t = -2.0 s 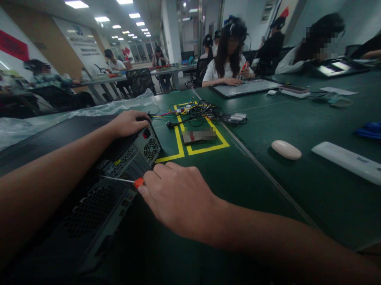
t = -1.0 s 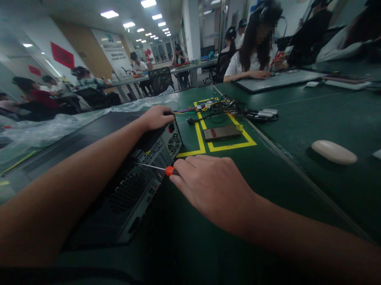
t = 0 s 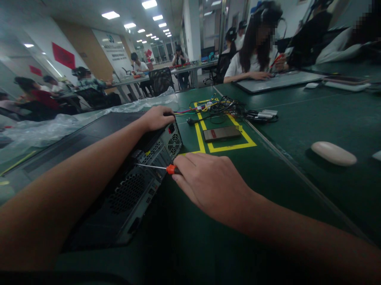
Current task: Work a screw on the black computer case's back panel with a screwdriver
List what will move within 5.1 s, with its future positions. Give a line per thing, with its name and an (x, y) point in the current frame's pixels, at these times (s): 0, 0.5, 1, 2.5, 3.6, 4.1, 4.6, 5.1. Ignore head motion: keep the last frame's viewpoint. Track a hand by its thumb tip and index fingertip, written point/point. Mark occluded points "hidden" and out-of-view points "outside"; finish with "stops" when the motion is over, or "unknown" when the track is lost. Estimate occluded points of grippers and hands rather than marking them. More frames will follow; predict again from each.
right hand: (177, 169)/(180, 173) (175, 175)/(180, 183) (180, 174)/(179, 179) (174, 174)/(176, 178) (173, 171)/(179, 177) (177, 170)/(177, 174) (178, 167)/(175, 168) (179, 167)/(173, 168)

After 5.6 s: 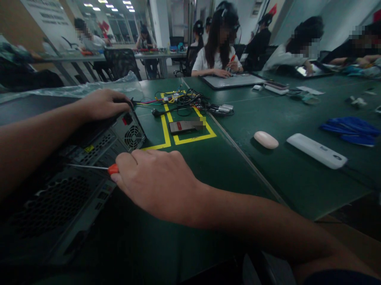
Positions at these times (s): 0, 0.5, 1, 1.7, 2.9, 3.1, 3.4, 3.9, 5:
orange-handled screwdriver: (113, 169) (112, 173) (111, 171) (104, 173) (109, 170) (109, 169) (110, 168) (112, 168) (109, 173)
right hand: (121, 167)/(125, 171) (124, 167)/(120, 168) (123, 165)/(125, 171) (116, 175)/(112, 174) (110, 174)/(119, 167) (122, 169)/(116, 167) (124, 167)/(117, 164) (124, 163)/(122, 164) (121, 170)/(120, 172)

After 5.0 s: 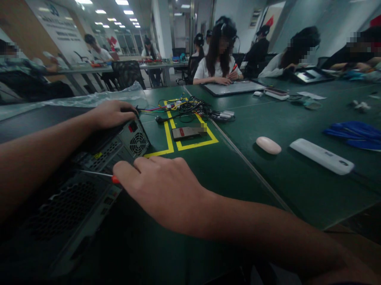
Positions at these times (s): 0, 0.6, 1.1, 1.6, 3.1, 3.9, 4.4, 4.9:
right hand: (128, 176)/(126, 178) (123, 176)/(128, 179) (119, 181)/(120, 171) (129, 173)/(124, 170) (133, 177)/(128, 177) (128, 177)/(129, 180) (124, 177)/(136, 184) (128, 173)/(127, 173)

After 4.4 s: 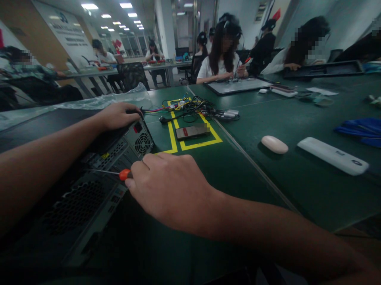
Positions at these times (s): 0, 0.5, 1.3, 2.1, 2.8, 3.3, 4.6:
right hand: (130, 176)/(142, 183) (133, 173)/(133, 172) (136, 170)/(135, 172) (135, 171)/(143, 177) (137, 170)/(134, 172) (138, 170)/(139, 175) (131, 175)/(137, 180)

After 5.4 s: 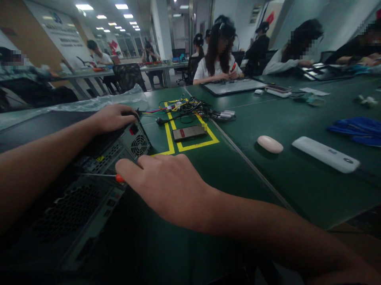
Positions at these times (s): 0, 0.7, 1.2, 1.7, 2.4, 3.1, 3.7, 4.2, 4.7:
orange-handled screwdriver: (120, 178) (122, 177) (130, 183) (129, 179) (119, 183) (116, 178) (118, 178) (116, 178) (113, 179)
right hand: (134, 175)/(129, 173) (131, 178)/(139, 182) (143, 189)/(136, 184) (138, 186)/(132, 183) (127, 189)/(126, 182) (126, 178)/(128, 184) (131, 177)/(127, 179) (130, 176)/(127, 181) (128, 182)/(127, 187)

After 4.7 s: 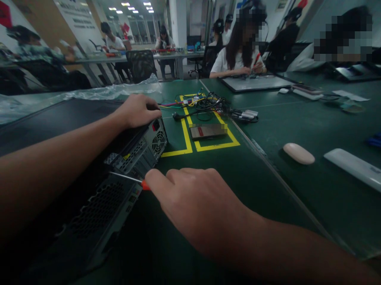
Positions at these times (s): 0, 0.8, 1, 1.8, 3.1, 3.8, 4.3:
right hand: (161, 189)/(159, 194) (161, 186)/(157, 190) (161, 187)/(157, 190) (162, 187)/(162, 192) (163, 179)/(164, 184) (163, 180)/(161, 180) (165, 181)/(166, 186)

